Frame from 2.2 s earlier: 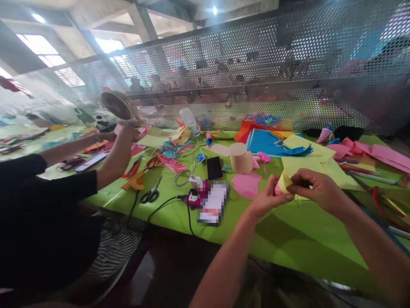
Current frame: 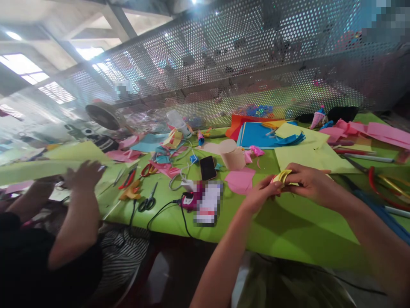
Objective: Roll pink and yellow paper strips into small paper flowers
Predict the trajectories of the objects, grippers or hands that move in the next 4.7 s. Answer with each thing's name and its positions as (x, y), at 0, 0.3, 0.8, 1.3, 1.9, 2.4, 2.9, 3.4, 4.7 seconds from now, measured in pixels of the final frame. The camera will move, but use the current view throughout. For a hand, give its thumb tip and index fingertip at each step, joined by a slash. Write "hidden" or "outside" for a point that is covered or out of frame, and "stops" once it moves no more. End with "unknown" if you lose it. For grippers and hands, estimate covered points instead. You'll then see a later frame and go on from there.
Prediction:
folded yellow paper piece: (283, 177) (283, 176) (281, 177) (282, 179) (277, 175) (278, 177) (277, 176) (277, 176) (290, 184)
left hand: (283, 182)/(284, 181) (283, 182)/(282, 180) (283, 183)/(283, 179) (291, 196)/(287, 179) (291, 189)/(283, 178) (294, 197)/(285, 178) (292, 194)/(285, 177) (293, 195)/(284, 178) (283, 191)/(277, 181)
right hand: (284, 187)/(278, 191) (285, 184)/(283, 186) (285, 181)/(286, 185) (281, 181)/(279, 174) (282, 179)/(282, 179) (277, 185)/(287, 187) (282, 183)/(285, 183) (279, 184)/(284, 183) (283, 179)/(283, 182)

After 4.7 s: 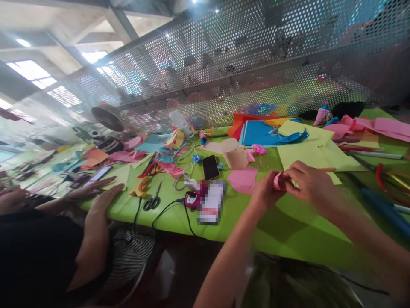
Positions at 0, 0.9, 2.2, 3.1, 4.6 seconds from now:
pink paper cone: (278, 182) hidden (260, 170) (276, 178) (276, 181)
folded yellow paper piece: (293, 182) (290, 181) (274, 167) (292, 170) (281, 174)
right hand: (286, 178)/(286, 180) (284, 179)/(278, 178) (281, 172)/(284, 172) (298, 166)/(297, 161) (288, 173)/(286, 166)

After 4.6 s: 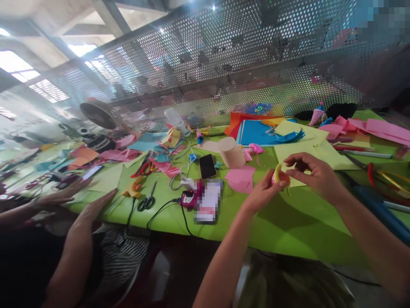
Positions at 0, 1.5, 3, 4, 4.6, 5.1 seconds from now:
left hand: (287, 182)/(285, 176) (289, 184)/(280, 179) (297, 199)/(286, 177) stops
right hand: (286, 172)/(284, 165) (280, 174)/(282, 172) (283, 178)/(274, 165) (286, 177)/(278, 164) (280, 182)/(275, 162) (280, 184)/(281, 184)

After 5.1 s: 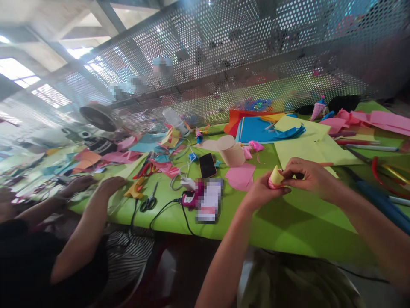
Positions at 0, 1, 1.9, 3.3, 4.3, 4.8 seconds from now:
pink paper cone: (273, 184) (273, 182) (270, 180) (266, 173) hidden hidden
folded yellow paper piece: (277, 177) (279, 176) (275, 172) hidden (299, 179) (299, 179)
crumpled beige tissue: hidden hidden hidden (280, 171) (280, 170) (288, 170)
left hand: (296, 194)/(287, 176) (291, 187)/(286, 178) (288, 183)/(284, 174) (264, 182)/(265, 169) (280, 173)/(276, 168) (285, 175)/(278, 177)
right hand: (279, 181)/(281, 182) (281, 179)/(281, 180) (281, 176)/(281, 175) (280, 169)/(281, 171) (283, 169)/(279, 162) (294, 157)/(296, 158)

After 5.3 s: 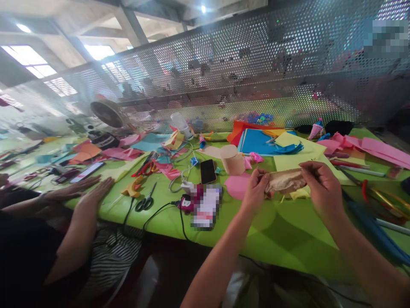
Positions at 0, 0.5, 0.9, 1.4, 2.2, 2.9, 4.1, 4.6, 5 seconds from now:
crumpled beige tissue: (286, 181) (288, 177) (288, 177) (284, 176) (282, 186) (282, 197) (230, 217) (244, 184) (263, 185)
left hand: (273, 172)/(267, 176) (286, 182)/(277, 181) (275, 176)/(269, 180) (279, 175)/(276, 173) (284, 189)/(284, 194) (280, 199)/(279, 210) (225, 209)/(234, 228) (249, 189)/(246, 186) (264, 183)/(256, 185)
right hand: (301, 170)/(300, 166) (290, 175)/(294, 167) (297, 170)/(299, 165) (288, 176)/(289, 171) (288, 186)/(283, 176) (281, 202)/(282, 202) (289, 178)/(293, 177) (256, 165)/(256, 163) (266, 185)/(270, 186)

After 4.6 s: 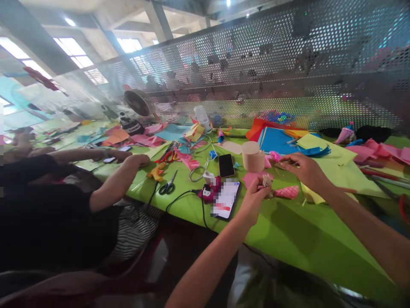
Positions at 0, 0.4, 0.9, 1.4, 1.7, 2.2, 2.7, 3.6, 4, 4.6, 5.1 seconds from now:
pink paper cone: (287, 192) (287, 192) (287, 192) (289, 185) (287, 181) (296, 188) (294, 188) (296, 196) (288, 186) (285, 188) (285, 190)
crumpled beige tissue: (267, 181) (289, 184) (313, 174) (319, 177) (316, 178) (311, 182) (307, 188) hidden hidden hidden hidden
left hand: (273, 186)/(269, 184) (292, 182)/(279, 184) (293, 177)/(282, 175) (289, 193)/(289, 181) (293, 188)/(286, 179) (300, 198)/(293, 186) (308, 200)/(299, 184) (309, 209)/(302, 192) (301, 197)/(295, 185) (301, 204)/(291, 186) (305, 206)/(290, 191)
right hand: (280, 164)/(279, 161) (293, 185)/(295, 186) (316, 177)/(316, 174) (316, 180)/(322, 180) (308, 182)/(314, 180) (307, 188)/(302, 178) (309, 188)/(306, 185) (303, 188)/(303, 192) (304, 192)/(296, 185) (299, 198)/(293, 188) (293, 201)/(286, 192)

